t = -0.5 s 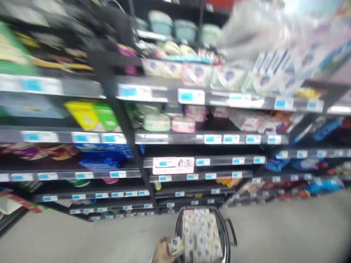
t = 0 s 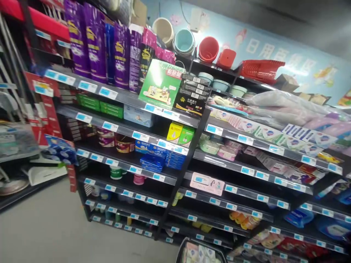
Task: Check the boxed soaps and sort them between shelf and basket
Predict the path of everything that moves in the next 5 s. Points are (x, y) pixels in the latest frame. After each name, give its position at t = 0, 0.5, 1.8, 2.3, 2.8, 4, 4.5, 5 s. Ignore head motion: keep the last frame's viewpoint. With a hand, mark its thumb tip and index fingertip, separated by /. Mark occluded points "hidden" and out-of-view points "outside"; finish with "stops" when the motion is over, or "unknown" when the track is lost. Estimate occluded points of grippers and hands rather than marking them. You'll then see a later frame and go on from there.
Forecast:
yellow and white soap box: hidden outside (140, 252) outside outside outside outside outside

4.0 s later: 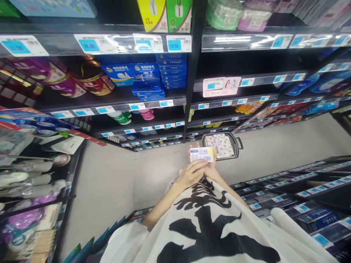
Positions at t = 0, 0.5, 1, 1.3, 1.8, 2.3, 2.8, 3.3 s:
yellow and white soap box: (202, 154) (192, 157) (192, 160) (190, 161) (190, 158) (190, 154) (190, 155) (192, 157)
left hand: (203, 172)/(208, 168) (186, 156)/(184, 151) (184, 155)/(183, 153) (181, 155)/(181, 153) (180, 154)/(182, 152) stops

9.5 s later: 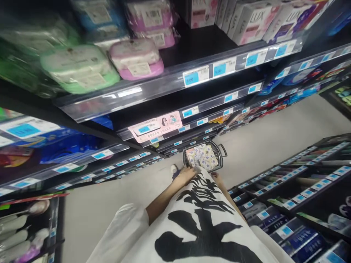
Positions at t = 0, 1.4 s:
left hand: (195, 177)/(195, 176) (186, 176)/(187, 175)
right hand: (210, 178)/(207, 176) (186, 199)/(195, 197)

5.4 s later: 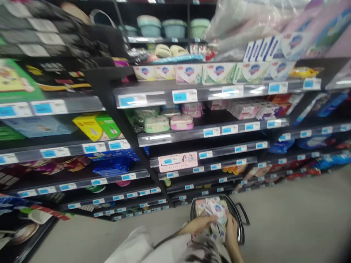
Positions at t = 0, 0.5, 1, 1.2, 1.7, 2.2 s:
pink and white soap box: (217, 212) (216, 213) (217, 217) (213, 215) (194, 92) (189, 73)
left hand: (217, 220)/(218, 209) (219, 223)/(218, 212) (217, 221)/(216, 207) (213, 221)/(217, 209) (185, 102)/(185, 83) (191, 70)/(186, 66)

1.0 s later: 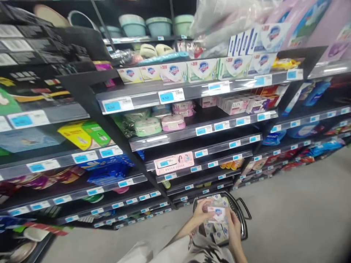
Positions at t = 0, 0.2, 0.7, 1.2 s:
pink and white soap box: (217, 213) (213, 212) (177, 92) (174, 73)
pale green and white soap box: (218, 232) (219, 231) (220, 222) (221, 224)
left hand: (217, 217)/(215, 204) (213, 218)/(217, 206) (170, 102)/(167, 83) (175, 70)/(170, 66)
right hand: (227, 210)/(224, 210) (220, 210)/(221, 208) (219, 210)/(217, 212) (222, 211)/(221, 213)

